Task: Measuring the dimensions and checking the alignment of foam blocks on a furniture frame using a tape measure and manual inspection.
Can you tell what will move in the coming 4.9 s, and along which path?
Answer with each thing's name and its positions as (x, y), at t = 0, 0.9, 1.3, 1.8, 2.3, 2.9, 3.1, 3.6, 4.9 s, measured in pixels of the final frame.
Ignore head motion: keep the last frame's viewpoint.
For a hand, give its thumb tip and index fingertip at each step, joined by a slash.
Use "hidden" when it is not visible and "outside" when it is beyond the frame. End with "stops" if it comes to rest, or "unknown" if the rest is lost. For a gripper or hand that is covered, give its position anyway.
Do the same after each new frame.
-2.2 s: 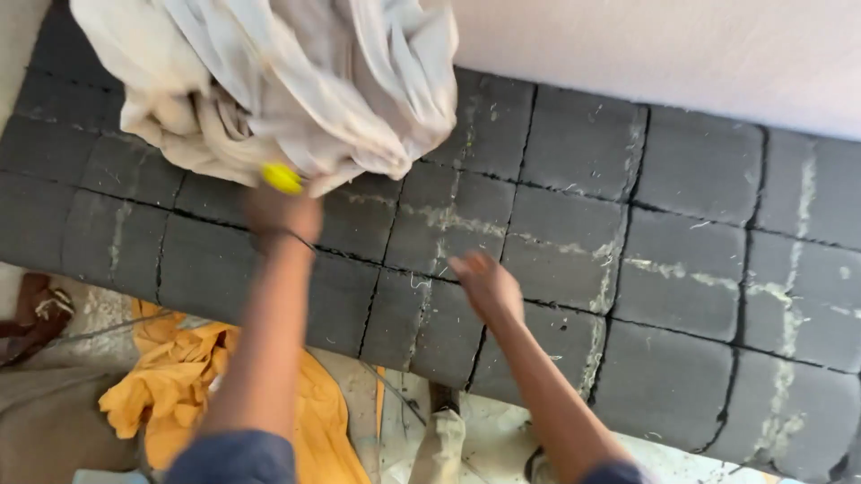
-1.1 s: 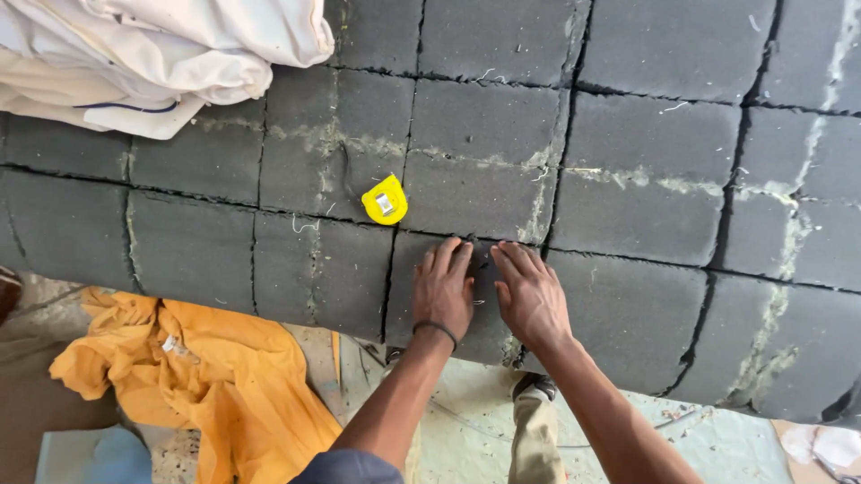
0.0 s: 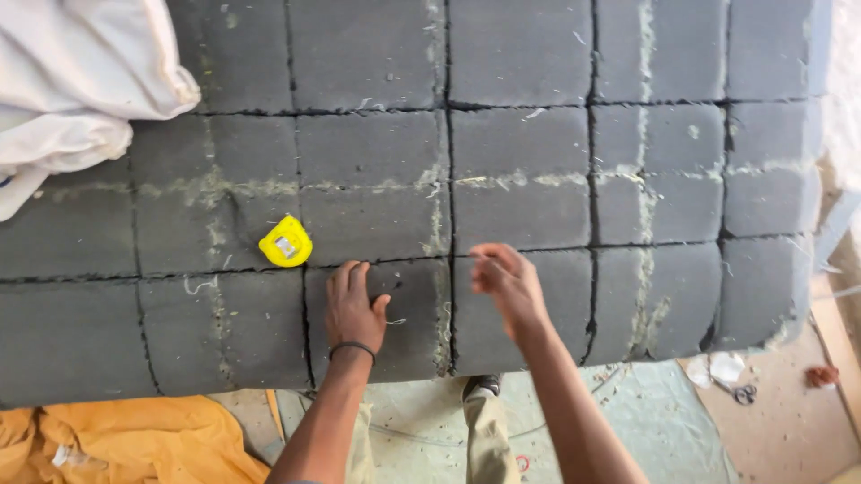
left hand: (389, 298)/(367, 269) (585, 249)/(577, 182) (578, 250)/(568, 182) (577, 252)/(568, 185) (578, 250)/(570, 183) (573, 247)/(567, 184) (569, 242)/(565, 182) (559, 243)/(559, 184) (574, 253)/(571, 185)
right hand: (479, 256)/(473, 255) (668, 242)/(684, 240) (741, 244)/(726, 250) (649, 195)/(657, 197) (634, 227)/(631, 245) (570, 170)/(585, 182) (564, 173)/(586, 184) (557, 181)/(583, 185) (588, 335)/(584, 323)

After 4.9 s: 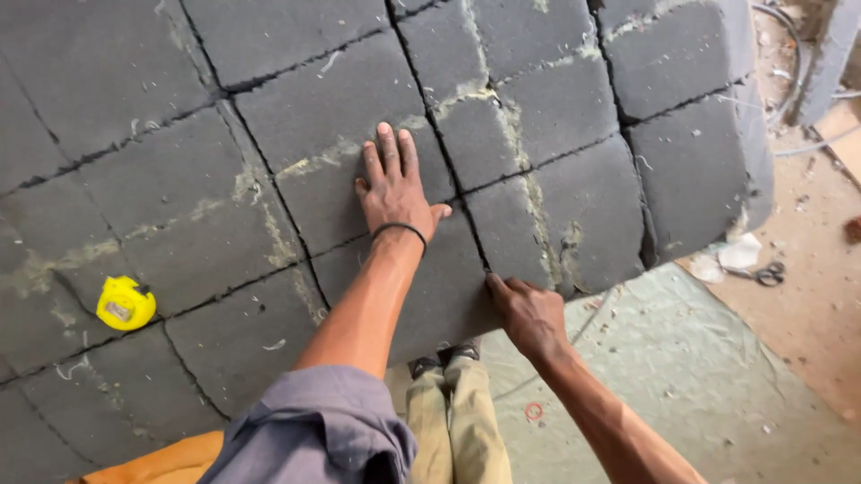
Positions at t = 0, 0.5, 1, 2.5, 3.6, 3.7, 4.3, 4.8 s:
left hand: (450, 213)/(410, 137) (447, 210)/(407, 137) (450, 209)/(406, 133) (449, 210)/(408, 136) (448, 214)/(407, 139) (442, 201)/(405, 138) (662, 151)/(637, 75) (665, 156)/(634, 82)
right hand: (499, 297)/(495, 284) (497, 282)/(494, 280) (606, 350)/(606, 349) (634, 229)/(632, 253) (691, 203)/(691, 239) (767, 159)/(774, 211) (683, 157)/(669, 113) (825, 76)/(848, 98)

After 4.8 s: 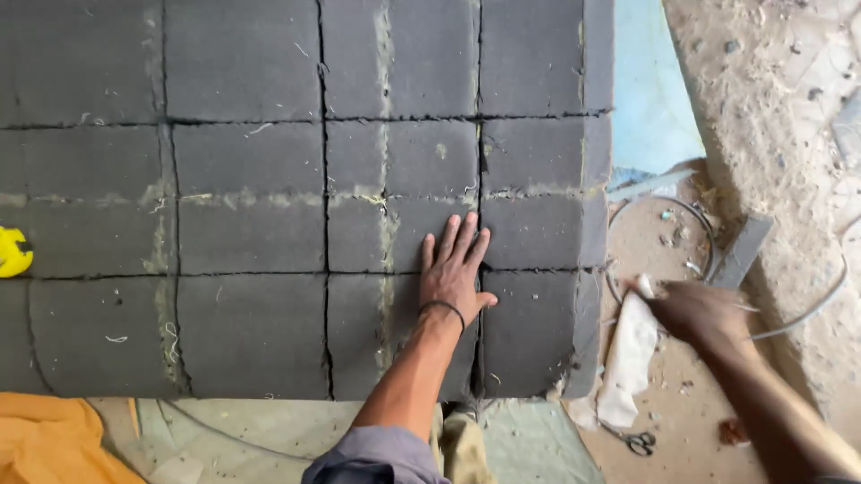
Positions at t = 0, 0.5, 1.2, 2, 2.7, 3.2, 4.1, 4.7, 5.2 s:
left hand: (494, 305)/(486, 236) (481, 262)/(476, 221) (444, 227)/(428, 195) (521, 165)/(517, 113) (515, 171)/(512, 126) (480, 53)/(443, 27) (453, 17)/outside outside (397, 110)/(335, 79)
right hand: (621, 294)/(648, 318) (474, 209)/(507, 168) (440, 239)/(475, 231) (533, 167)/(519, 129) (670, 137)/(723, 169) (516, 77)/(522, 33) outside (441, 64)/(472, 99) (429, 113)/(475, 108)

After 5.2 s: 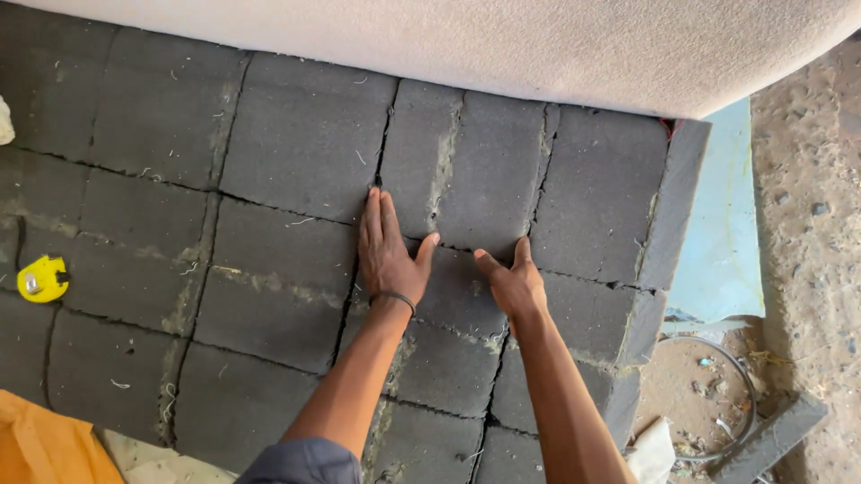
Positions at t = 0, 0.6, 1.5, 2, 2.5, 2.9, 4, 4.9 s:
left hand: (439, 233)/(383, 192) (426, 242)/(371, 206) (406, 341)/(353, 296) (403, 340)/(350, 297) (407, 337)/(352, 292) (405, 339)/(348, 294) (352, 429)/(325, 378) (373, 422)/(352, 370)
right hand: (470, 252)/(520, 242) (461, 256)/(518, 238) (451, 261)/(518, 238) (442, 337)/(506, 309) (434, 397)/(491, 362) (488, 381)/(495, 362) outside outside

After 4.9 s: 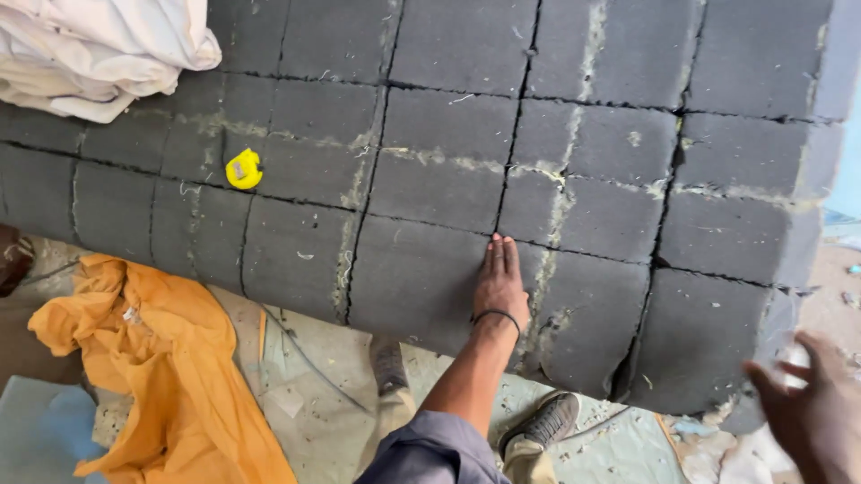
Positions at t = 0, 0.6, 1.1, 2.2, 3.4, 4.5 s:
left hand: (523, 289)/(505, 236) (393, 286)/(404, 228) (395, 284)/(409, 228) (396, 283)/(408, 226) (395, 284)/(407, 227) (358, 129)/(354, 94)
right hand: (745, 363)/(792, 334) (439, 250)/(473, 222) (439, 275)/(484, 269) (474, 284)/(478, 269) (478, 294)/(483, 301) (328, 120)/(375, 112)

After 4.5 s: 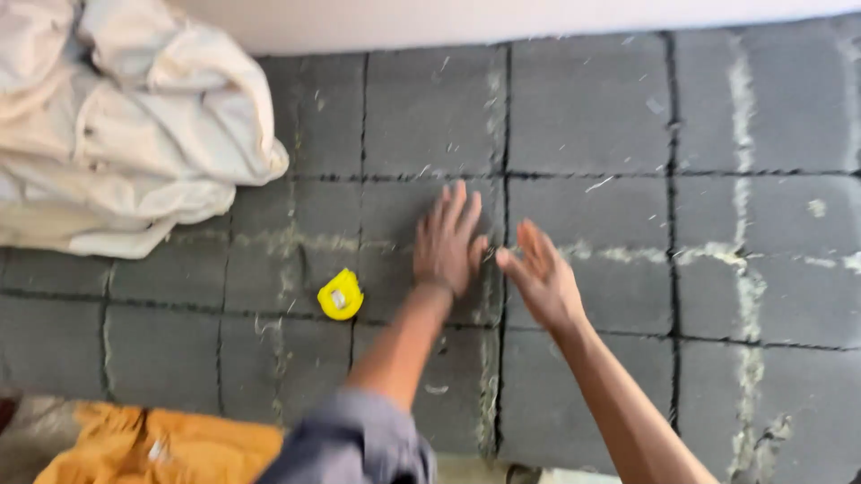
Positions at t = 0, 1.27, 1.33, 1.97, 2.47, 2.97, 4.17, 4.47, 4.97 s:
yellow tape measure: (340, 296) (340, 296) (340, 296) (340, 296) (351, 294) (435, 284) (530, 407) (445, 369) (430, 351)
left hand: (493, 241)/(486, 202) (439, 210)/(410, 166) (434, 211)/(391, 164) (432, 216)/(376, 165) (381, 271)/(332, 253) (447, 267)/(444, 266) (576, 399)/(573, 408) (497, 368)/(493, 378) (473, 349)/(468, 359)
right hand: (501, 252)/(533, 225) (488, 259)/(484, 278) (467, 208)/(470, 231) (636, 279)/(613, 251) (514, 267)/(509, 260) (445, 262)/(438, 271) (768, 396)/(747, 403) (818, 384)/(799, 388) (748, 418)/(717, 419)

